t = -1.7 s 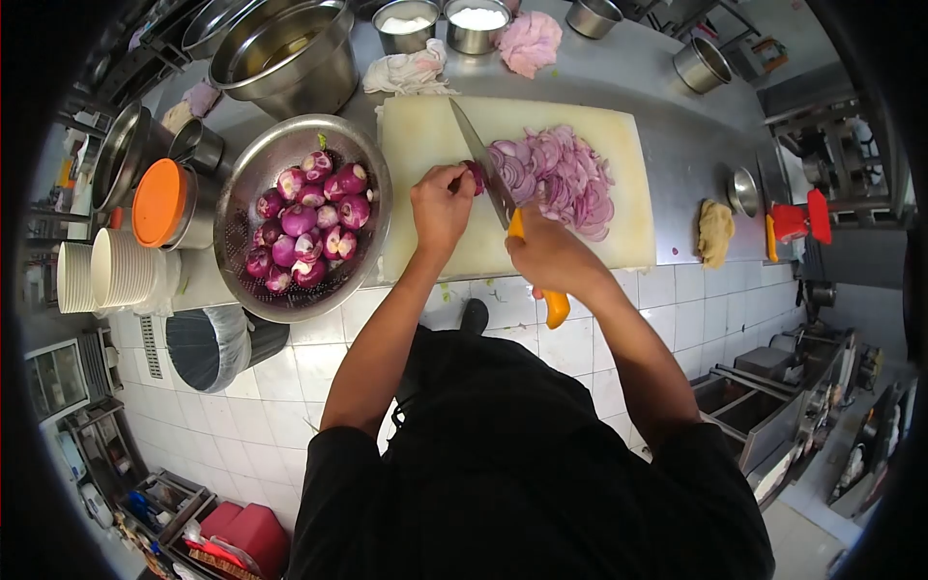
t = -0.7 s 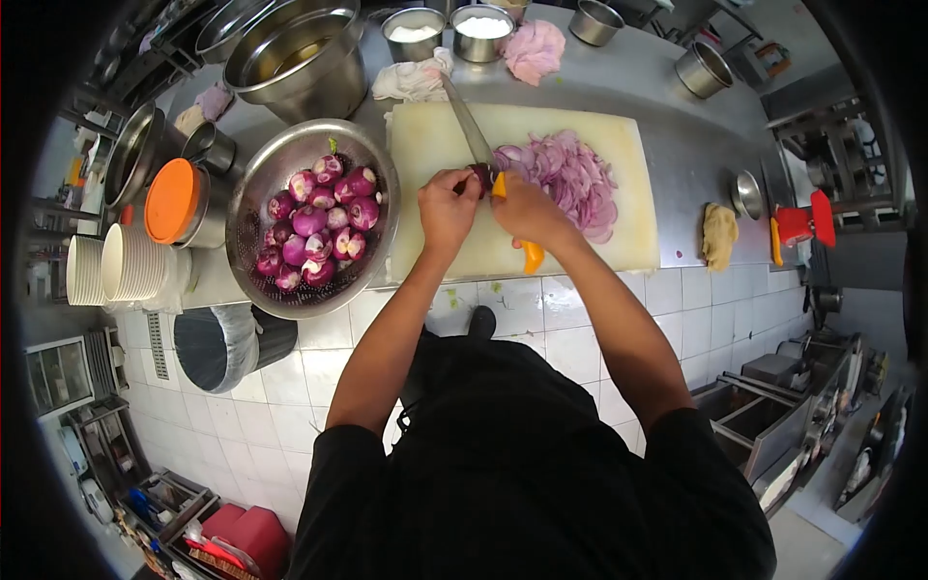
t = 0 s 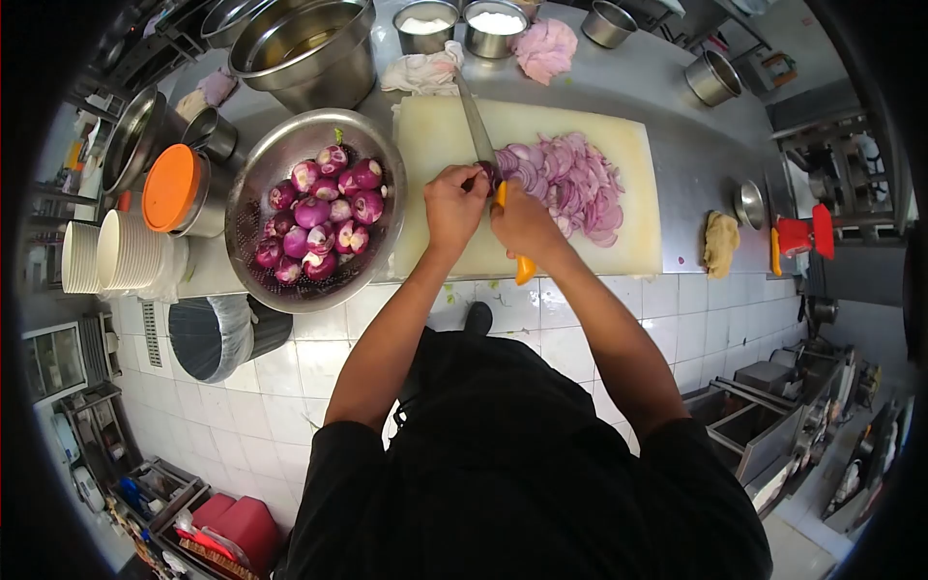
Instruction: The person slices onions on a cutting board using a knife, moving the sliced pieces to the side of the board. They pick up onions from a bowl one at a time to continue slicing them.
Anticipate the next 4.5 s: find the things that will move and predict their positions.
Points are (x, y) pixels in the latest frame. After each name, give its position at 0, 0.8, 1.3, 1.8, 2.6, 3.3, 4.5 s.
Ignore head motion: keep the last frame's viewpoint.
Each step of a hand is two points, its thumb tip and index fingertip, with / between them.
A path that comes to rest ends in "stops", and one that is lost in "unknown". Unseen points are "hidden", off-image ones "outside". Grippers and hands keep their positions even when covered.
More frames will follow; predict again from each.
orange-handled chef's knife: (492, 171) (509, 203) (511, 200) (510, 202) (495, 197) (522, 174) (526, 202)
left hand: (480, 173)/(477, 167) (483, 174)/(480, 169) (481, 172)/(478, 166) (481, 173)/(478, 168) (478, 172)/(476, 168) (496, 185)/(496, 174) (330, 213)/(308, 199)
right hand: (496, 208)/(506, 199) (515, 235)/(527, 227) (523, 231)/(529, 221) (523, 233)/(530, 225) (502, 224)/(513, 214) (528, 198)/(535, 187) (529, 229)/(539, 219)

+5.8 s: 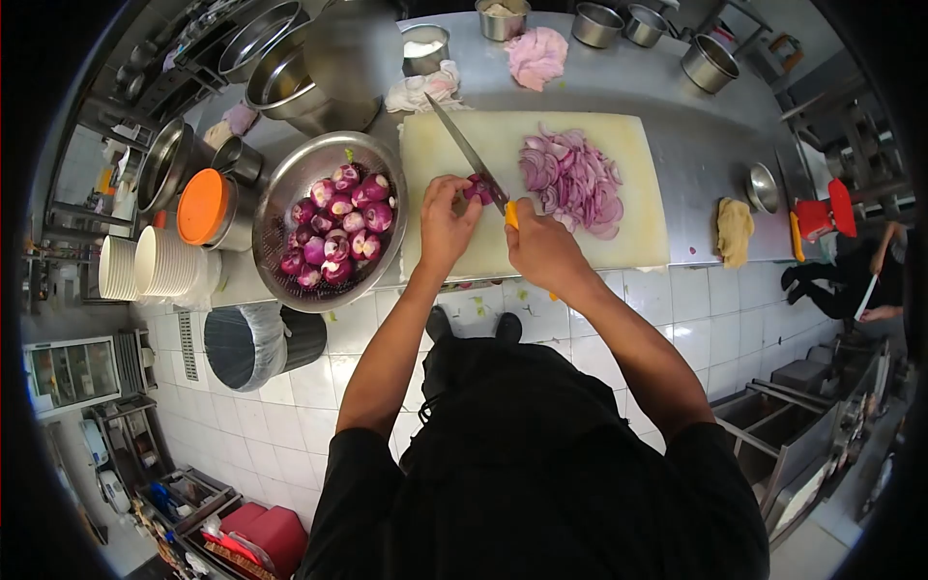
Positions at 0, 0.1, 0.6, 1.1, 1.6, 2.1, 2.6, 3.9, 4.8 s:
orange-handled chef's knife: (499, 197) (498, 194) (499, 199) (550, 182) (548, 209) (535, 212) (515, 201) (513, 183) (502, 171)
left hand: (474, 197)/(467, 183) (475, 198)/(468, 184) (487, 203)/(473, 182) (466, 176)/(461, 152) (481, 211)/(487, 195) (486, 206)/(483, 188) (490, 186)/(487, 177) (481, 182)/(481, 175) (480, 181)/(480, 174)
right hand: (508, 230)/(522, 218) (508, 230)/(521, 222) (509, 228)/(521, 214) (549, 213)/(552, 211) (545, 239)/(550, 239) (540, 236)/(551, 226) (517, 228)/(532, 215) (519, 208)/(529, 201) (508, 198)/(520, 191)

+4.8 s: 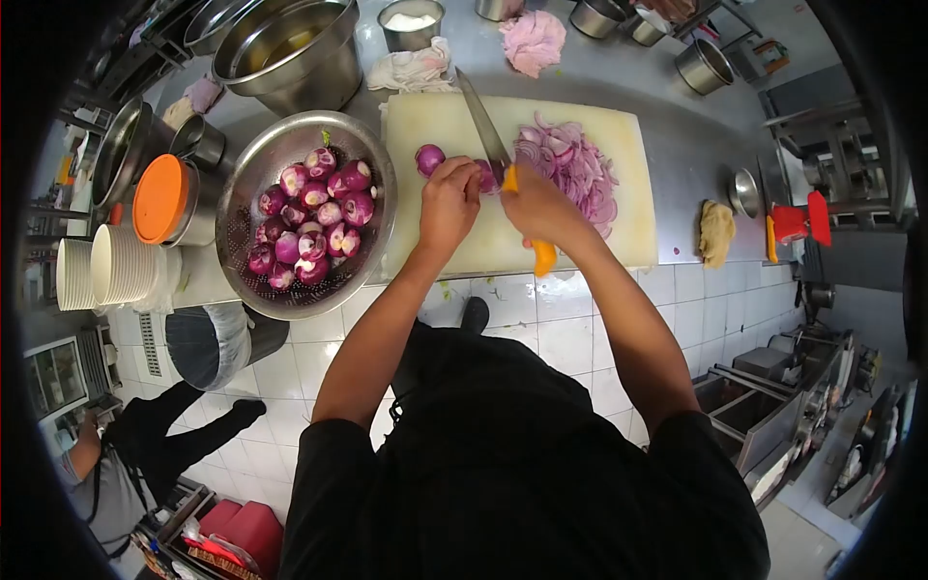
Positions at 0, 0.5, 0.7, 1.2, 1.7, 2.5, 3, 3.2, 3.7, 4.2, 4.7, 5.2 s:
orange-handled chef's knife: (502, 165) (503, 170) (496, 184) (520, 173) (520, 214) (513, 204) (504, 196) (494, 170) (489, 169) (498, 200) (506, 209) (487, 171)
right hand: (509, 195)/(519, 187) (507, 198)/(518, 188) (500, 213)/(512, 199) (524, 202)/(535, 198) (527, 244)/(538, 232) (520, 239)/(527, 226) (510, 226)/(523, 205) (499, 209)/(508, 196) (493, 202)/(503, 188) (501, 235)/(513, 223) (515, 242)/(524, 233) (493, 209)/(503, 198)

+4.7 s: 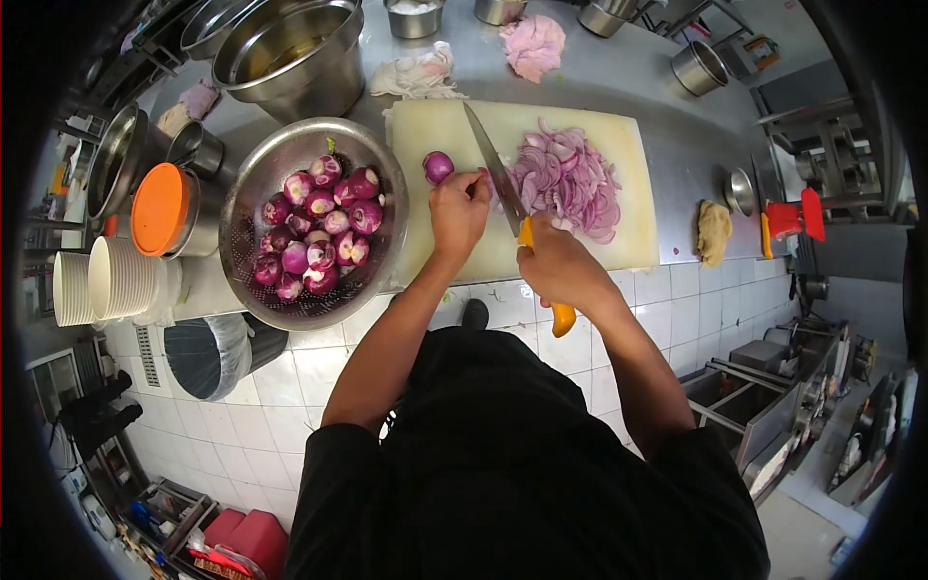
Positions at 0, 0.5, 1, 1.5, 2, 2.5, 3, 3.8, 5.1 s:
orange-handled chef's knife: (518, 216) (495, 177) (513, 214) (495, 172) (493, 206) (528, 228) (493, 163) (510, 190) (496, 200)
red onion half: (438, 167) (438, 167) (438, 167) (438, 167) (441, 168) (468, 172) stops
left hand: (484, 179)/(481, 176) (483, 179)/(480, 175) (483, 180)/(480, 176) (488, 183)/(487, 178) (457, 179)/(445, 152) (471, 179)/(471, 161) (473, 179)/(471, 163) (465, 172)/(466, 163) (462, 167)/(462, 161)
right hand: (527, 249)/(534, 240) (502, 216)/(510, 204) (523, 251)/(529, 242) (502, 208)/(511, 198) (499, 237)/(511, 221) (536, 255)/(546, 246) (492, 193)/(504, 184) (512, 214)/(524, 208) (503, 232)/(515, 222)

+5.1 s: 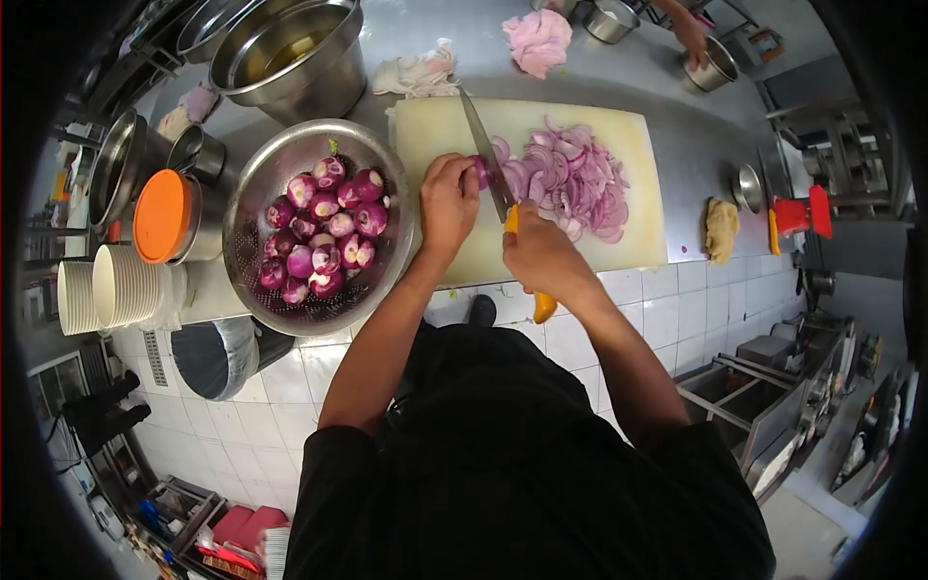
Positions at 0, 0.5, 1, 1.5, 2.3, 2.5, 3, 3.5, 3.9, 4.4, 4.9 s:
orange-handled chef's knife: (503, 202) (509, 200) (500, 165) (510, 188) (499, 175) (505, 202) (509, 203) (505, 193) (495, 198) (502, 202) (501, 190)
right hand: (510, 234)/(522, 223) (518, 232)/(526, 220) (509, 197)/(520, 183) (520, 214)/(529, 197) (507, 207)/(514, 194) (511, 234)/(521, 220) (518, 237)/(525, 224) (516, 224)/(522, 211) (502, 227)/(512, 210) (509, 232)/(519, 222) (511, 222)/(517, 209)

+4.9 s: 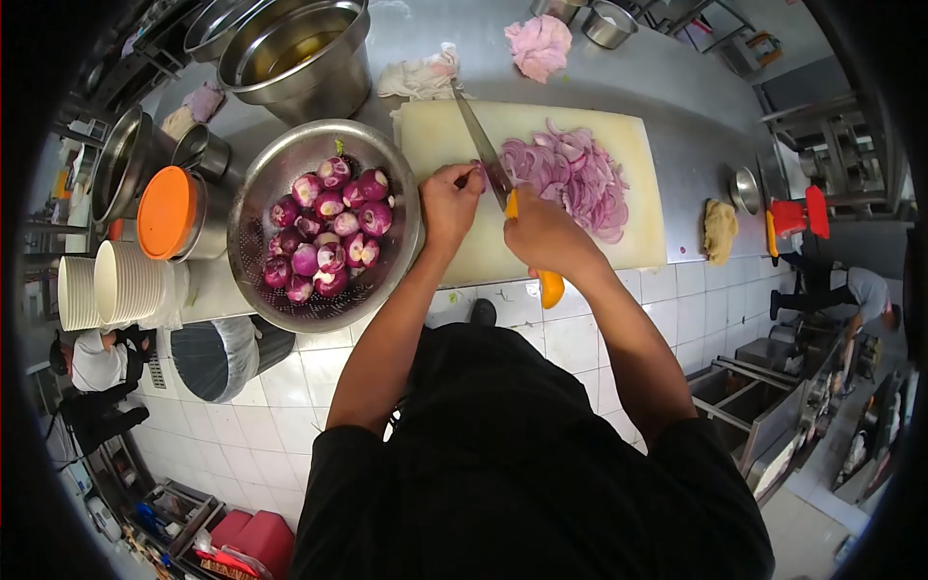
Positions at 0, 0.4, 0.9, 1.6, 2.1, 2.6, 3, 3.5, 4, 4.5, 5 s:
orange-handled chef's knife: (505, 190) (488, 177) (505, 198) (502, 188) (501, 196) (488, 186) (518, 165) (529, 197) (556, 188) (597, 190) (607, 192)
pile of red onion slices: (568, 178) (568, 178) (568, 178) (568, 178) (568, 178) (568, 178) (568, 178) (579, 182) (597, 181) (641, 198) (641, 198)
left hand: (477, 173)/(477, 171) (477, 171)/(475, 168) (476, 172)/(476, 169) (475, 170)/(474, 168) (474, 171)/(473, 169) (473, 172)/(471, 168) (484, 180)/(481, 171) (489, 269)/(490, 257) (497, 262)/(493, 249) (609, 195)/(611, 191) (595, 158)/(590, 146)
right hand: (514, 220)/(520, 209) (498, 211)/(507, 196) (516, 227)/(521, 215) (514, 221)/(519, 208) (512, 227)/(518, 217) (491, 215)/(501, 202) (514, 196)/(526, 185) (527, 228)/(541, 217) (557, 224)/(570, 210) (603, 240)/(620, 228) (614, 239)/(628, 224)

